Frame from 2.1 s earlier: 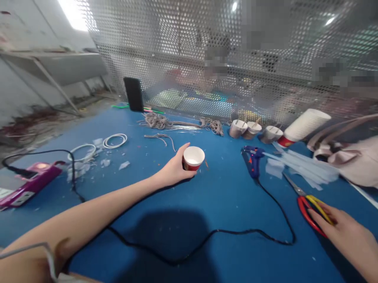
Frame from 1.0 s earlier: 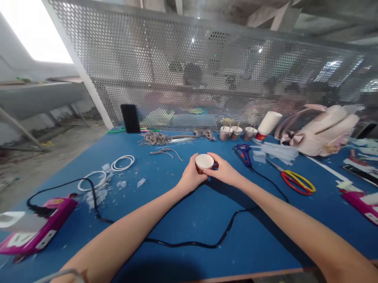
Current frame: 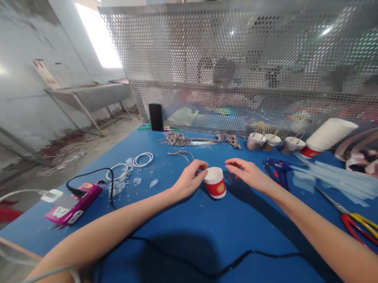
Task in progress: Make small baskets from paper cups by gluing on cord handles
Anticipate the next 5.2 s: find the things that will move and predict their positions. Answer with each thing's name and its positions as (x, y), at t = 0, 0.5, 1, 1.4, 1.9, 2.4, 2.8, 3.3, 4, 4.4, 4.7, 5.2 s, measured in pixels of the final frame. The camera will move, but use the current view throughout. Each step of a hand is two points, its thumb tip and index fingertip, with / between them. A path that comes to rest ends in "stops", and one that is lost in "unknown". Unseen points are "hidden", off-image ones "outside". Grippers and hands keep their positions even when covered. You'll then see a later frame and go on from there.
red and white paper cup: (215, 183) (227, 199) (232, 199) stops
length of grey cord: (182, 153) (192, 155) (194, 155) (196, 150) (199, 138) (200, 135) (213, 158) (224, 121) (213, 165) (213, 174) (212, 172) (208, 169)
left hand: (206, 171)/(209, 169) (188, 154)/(194, 152) (193, 148)/(192, 149) (198, 144)/(195, 145) (165, 131)/(164, 131) unknown
right hand: (228, 169)/(223, 166) (228, 211)/(221, 176) (218, 159)/(214, 157) (202, 152)/(203, 154) (234, 137)/(235, 143) (247, 131)/(242, 136) (217, 133)/(216, 141) (288, 103)/(285, 106) (220, 123)/(220, 124) (241, 119)/(233, 119) (214, 144)/(216, 154) (209, 153)/(210, 155)

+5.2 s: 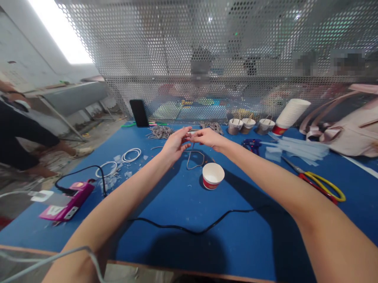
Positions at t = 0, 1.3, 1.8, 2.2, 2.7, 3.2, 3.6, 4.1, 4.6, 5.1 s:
length of grey cord: (193, 156) (213, 157) (210, 156) (208, 155) (206, 155) (231, 156) (230, 157) (243, 175) (245, 176) (312, 211)
left hand: (190, 127)/(191, 129) (182, 132)/(179, 138) (187, 148)/(188, 143) (209, 157)/(214, 152) (198, 152)/(205, 155) (209, 163)/(211, 152) (165, 168)/(157, 162) (164, 169)/(155, 159) (158, 171)/(153, 164) (217, 186)/(219, 184)
right hand: (190, 141)/(192, 142) (245, 92)/(241, 97) unknown

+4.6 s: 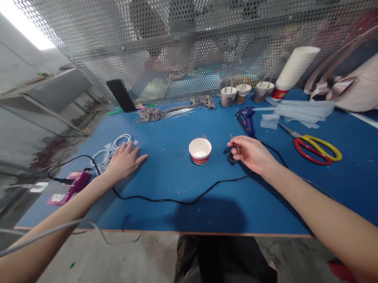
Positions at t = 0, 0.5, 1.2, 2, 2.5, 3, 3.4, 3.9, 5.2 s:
red and white paper cup: (200, 151) (203, 149) (203, 157) (203, 152) (204, 152) (199, 147) (194, 144) (199, 149) (197, 147)
length of grey cord: (233, 148) (295, 173) (264, 167) (269, 170) (267, 169) (267, 168) (256, 169) (247, 168) (208, 164)
blue hot glue gun: (246, 118) (246, 118) (246, 118) (246, 118) (246, 118) (246, 118) (246, 118) (248, 111) (228, 154)
left hand: (148, 154)/(143, 148) (202, 161)/(205, 159) (199, 149)/(201, 151) (202, 151)/(201, 157) (202, 152)/(203, 155) (194, 147)/(192, 148) (189, 144)/(187, 144) (197, 156)/(199, 159) (192, 154)/(198, 156)
right hand: (232, 141)/(234, 142) (222, 148)/(223, 151) (204, 151)/(203, 154) (202, 155)/(199, 163) (203, 155)/(199, 160) (200, 163)/(199, 167) (250, 121)/(252, 122) (240, 115)/(236, 116) (219, 158)/(222, 164)

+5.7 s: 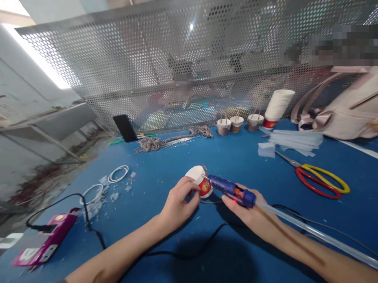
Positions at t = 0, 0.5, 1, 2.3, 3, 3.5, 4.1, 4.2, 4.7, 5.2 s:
red and white paper cup: (200, 182) (202, 183) (203, 186) (202, 186) (203, 189) (203, 188) (202, 187) (202, 187) (202, 187) (200, 184)
length of grey cord: (214, 203) (214, 203) (214, 205) (213, 205) (215, 209) (212, 208) (220, 209) stops
blue hot glue gun: (233, 191) (233, 192) (234, 194) (233, 197) (236, 192) (234, 200) (239, 185) (240, 189) (240, 190) (239, 187)
left hand: (196, 191)/(201, 194) (196, 191)/(200, 195) (195, 192)/(199, 196) (195, 192)/(197, 197) (194, 192)/(195, 197) (195, 193)/(197, 199) (192, 190)/(194, 196) (193, 190)/(194, 196) (193, 192)/(196, 197) (193, 193)/(196, 198)
right hand: (224, 196)/(227, 203) (224, 197)/(229, 204) (224, 200)/(231, 208) (223, 202)/(232, 211) (225, 197)/(229, 204) (224, 205)/(232, 212) (226, 192)/(238, 204) (225, 196)/(237, 205) (228, 196)/(234, 206) (226, 193)/(233, 201)

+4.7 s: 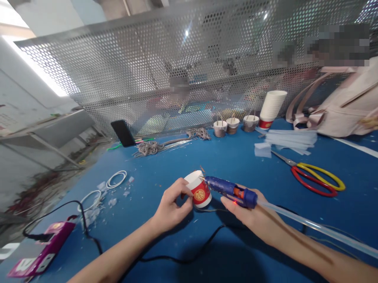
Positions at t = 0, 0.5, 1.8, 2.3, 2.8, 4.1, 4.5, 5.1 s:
red and white paper cup: (199, 189) (197, 187) (196, 184) (195, 183) (194, 180) (201, 188) (204, 200) (199, 189)
length of grey cord: (215, 210) (215, 210) (230, 212) (233, 214) (272, 214) (294, 212) (292, 211) (228, 213)
blue hot glue gun: (232, 192) (231, 188) (215, 158) stops
left hand: (190, 195)/(192, 200) (190, 196)/(193, 201) (189, 192)/(192, 195) (188, 190)/(192, 193) (194, 192)/(195, 196) (193, 193)/(190, 188) (197, 195)/(198, 197) (200, 198)/(205, 198)
right hand: (223, 198)/(230, 208) (222, 195)/(229, 203) (213, 163)/(213, 160) (228, 165)/(230, 161) (198, 191)/(199, 197) (209, 186)/(209, 192) (208, 188)/(205, 194) (203, 186)/(209, 189)

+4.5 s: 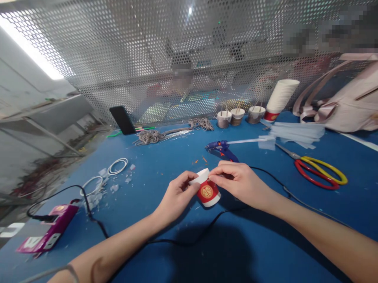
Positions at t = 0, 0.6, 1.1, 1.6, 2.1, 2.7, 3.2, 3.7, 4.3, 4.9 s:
red and white paper cup: (206, 189) (202, 178) (204, 176) (203, 181) (204, 184) (210, 200) (209, 200) (209, 201) (207, 198) (206, 194)
length of grey cord: (298, 201) (231, 201) (232, 197) (225, 197) (298, 203) (296, 216) (295, 217) (297, 218) (299, 218) (301, 220)
left hand: (199, 184)/(201, 185) (203, 186)/(207, 186) (199, 181)/(201, 192) (196, 185)/(186, 190) (197, 180)/(197, 183) (204, 190)/(201, 191) (204, 191)/(203, 193) (205, 190)/(202, 199) (202, 189)/(200, 197) (202, 192)/(201, 201)
right hand: (211, 177)/(208, 183) (207, 175)/(212, 178) (217, 167)/(218, 169) (208, 177)/(209, 180) (210, 179)/(208, 184) (216, 184)/(212, 191) (214, 187)/(211, 193) (215, 188)/(211, 196) (217, 187)/(215, 194) (216, 189)/(215, 191)

